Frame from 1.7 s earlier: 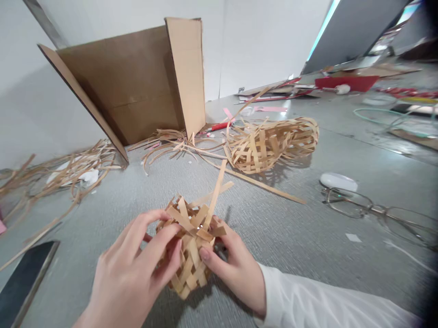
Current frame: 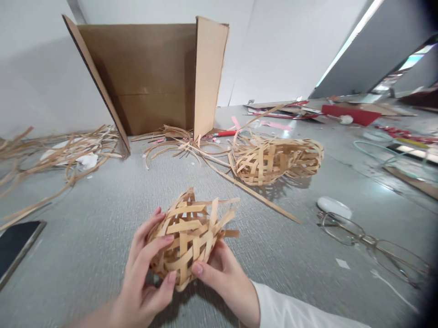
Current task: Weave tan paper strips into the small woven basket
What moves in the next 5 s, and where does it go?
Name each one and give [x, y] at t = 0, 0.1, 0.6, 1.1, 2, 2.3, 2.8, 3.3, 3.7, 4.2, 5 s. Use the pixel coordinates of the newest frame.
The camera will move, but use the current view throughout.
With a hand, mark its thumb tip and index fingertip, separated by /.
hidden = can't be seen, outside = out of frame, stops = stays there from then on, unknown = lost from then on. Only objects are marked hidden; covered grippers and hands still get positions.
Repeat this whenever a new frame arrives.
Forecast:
small tan woven paper basket: [186, 241] [185, 242] [183, 243] [193, 232] [168, 248] [169, 251] [167, 249] [167, 247] [170, 249] [176, 235] [177, 249]
left hand: [167, 258]/[173, 240] [164, 259]/[174, 242] [151, 253]/[166, 235] [165, 231]/[177, 229] [165, 229]/[165, 242] [156, 230]/[154, 246] [158, 229]/[154, 244] [154, 225]/[153, 239] [162, 229]/[169, 237] [156, 210]/[167, 209] [187, 266]/[165, 221]
right hand: [192, 264]/[190, 230] [191, 266]/[187, 230] [189, 269]/[185, 234] [223, 227]/[232, 209] [180, 234]/[177, 228] [175, 237]/[178, 230] [182, 237]/[179, 226] [180, 235]/[178, 235] [182, 228]/[179, 225] [191, 212]/[183, 208] [195, 275]/[191, 237]

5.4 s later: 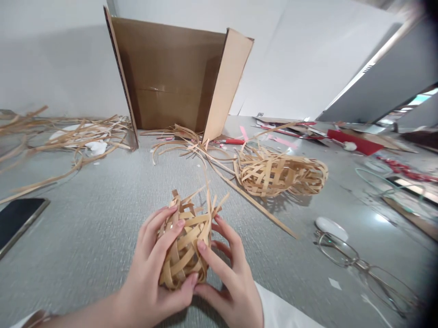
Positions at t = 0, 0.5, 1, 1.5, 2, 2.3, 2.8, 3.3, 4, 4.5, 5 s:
small tan woven paper basket: [185, 246] [183, 244] [183, 246] [183, 246] [182, 245] [183, 245] [184, 242] [183, 239] [185, 236] [189, 251] [189, 251]
left hand: [184, 260]/[187, 222] [182, 259]/[179, 214] [175, 253]/[184, 222] [174, 253]/[185, 222] [175, 252]/[185, 218] [174, 253]/[181, 217] [174, 249]/[184, 217] [172, 242]/[183, 215] [176, 239]/[183, 219] [180, 262]/[189, 227] [182, 265]/[189, 227]
right hand: [195, 283]/[198, 244] [194, 279]/[198, 236] [196, 282]/[197, 237] [194, 283]/[198, 237] [193, 282]/[196, 237] [194, 281]/[197, 236] [197, 273]/[197, 232] [195, 270]/[193, 236] [196, 266]/[193, 235] [200, 240]/[191, 228] [192, 248]/[188, 233]

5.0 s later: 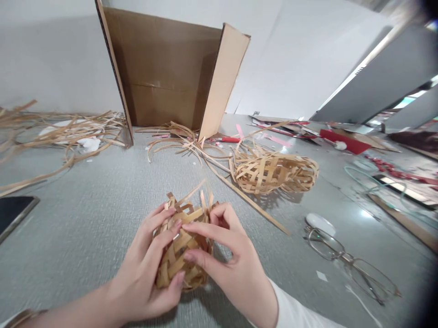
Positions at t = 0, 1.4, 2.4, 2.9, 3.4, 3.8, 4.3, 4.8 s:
small tan woven paper basket: [181, 248] [184, 248] [187, 260] [184, 260] [186, 256] [187, 259] [187, 257] [183, 234]
left hand: [175, 261]/[181, 224] [179, 266]/[180, 226] [178, 282]/[190, 271] [175, 281]/[189, 275] [179, 281]/[186, 258] [167, 287]/[178, 279] [171, 281]/[184, 279] [166, 246]/[172, 222]
right hand: [184, 245]/[180, 230] [201, 241]/[190, 233] [207, 265]/[204, 239] [208, 263]/[202, 240] [210, 255]/[201, 231] [205, 270]/[205, 234] [208, 263]/[204, 236] [191, 267]/[209, 215]

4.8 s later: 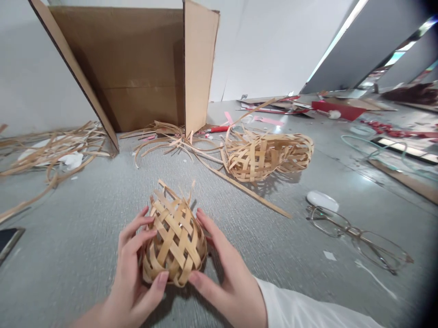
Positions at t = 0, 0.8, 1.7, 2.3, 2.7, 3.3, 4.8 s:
small tan woven paper basket: [174, 242] [169, 258] [172, 242] [173, 237] [172, 233] [180, 240] [174, 240]
left hand: [159, 258]/[159, 233] [163, 290]/[161, 277] [177, 270]/[160, 220] [168, 262]/[166, 224] [165, 248]/[158, 219] [145, 250]/[152, 257] [170, 265]/[154, 222]
right hand: [187, 277]/[200, 216] outside/[188, 226] [190, 273]/[193, 214] [181, 274]/[191, 215] [200, 244]/[196, 211] [203, 247]/[196, 248] [183, 281]/[188, 242]

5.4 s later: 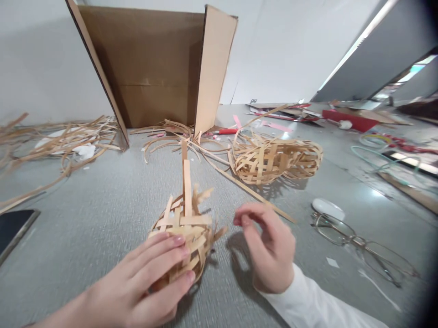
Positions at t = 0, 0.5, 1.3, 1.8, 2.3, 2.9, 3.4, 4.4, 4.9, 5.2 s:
small tan woven paper basket: [183, 246] [181, 247] [174, 244] [149, 216] [147, 213] [164, 213] [157, 215] [145, 200] [180, 231] [178, 235]
left hand: [167, 273]/[188, 276] [185, 283]/[190, 245] [175, 272]/[177, 238] [123, 199]/[138, 195] [124, 201]/[146, 197] [169, 231]/[158, 193] [164, 223]/[154, 194] [126, 200]/[126, 183] [169, 260]/[167, 219] [163, 262]/[167, 227]
right hand: [239, 217]/[231, 215] [171, 194]/[175, 195] [173, 169]/[176, 174] [222, 183]/[213, 191] [192, 200]/[188, 185] [192, 207]/[196, 210] [194, 219]/[187, 217] [215, 197]/[205, 186] [184, 270]/[201, 199] [186, 268]/[200, 207]

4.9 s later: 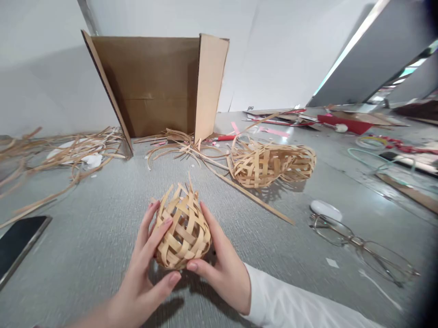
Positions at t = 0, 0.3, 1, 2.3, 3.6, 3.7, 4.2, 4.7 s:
small tan woven paper basket: [182, 232] [181, 235] [181, 229] [179, 221] [190, 249] [195, 245] [194, 233] [189, 241]
left hand: [173, 260]/[170, 221] [167, 261]/[170, 227] [174, 255]/[162, 215] [160, 237]/[155, 210] [174, 287]/[161, 215] [177, 286]/[168, 215] [173, 267]/[177, 222] [172, 281]/[172, 216]
right hand: [187, 268]/[201, 202] [189, 266]/[200, 209] [199, 242]/[201, 203] [202, 239]/[203, 199] [200, 285]/[198, 207] [201, 279]/[198, 209] [207, 241]/[198, 205] [204, 266]/[200, 206]

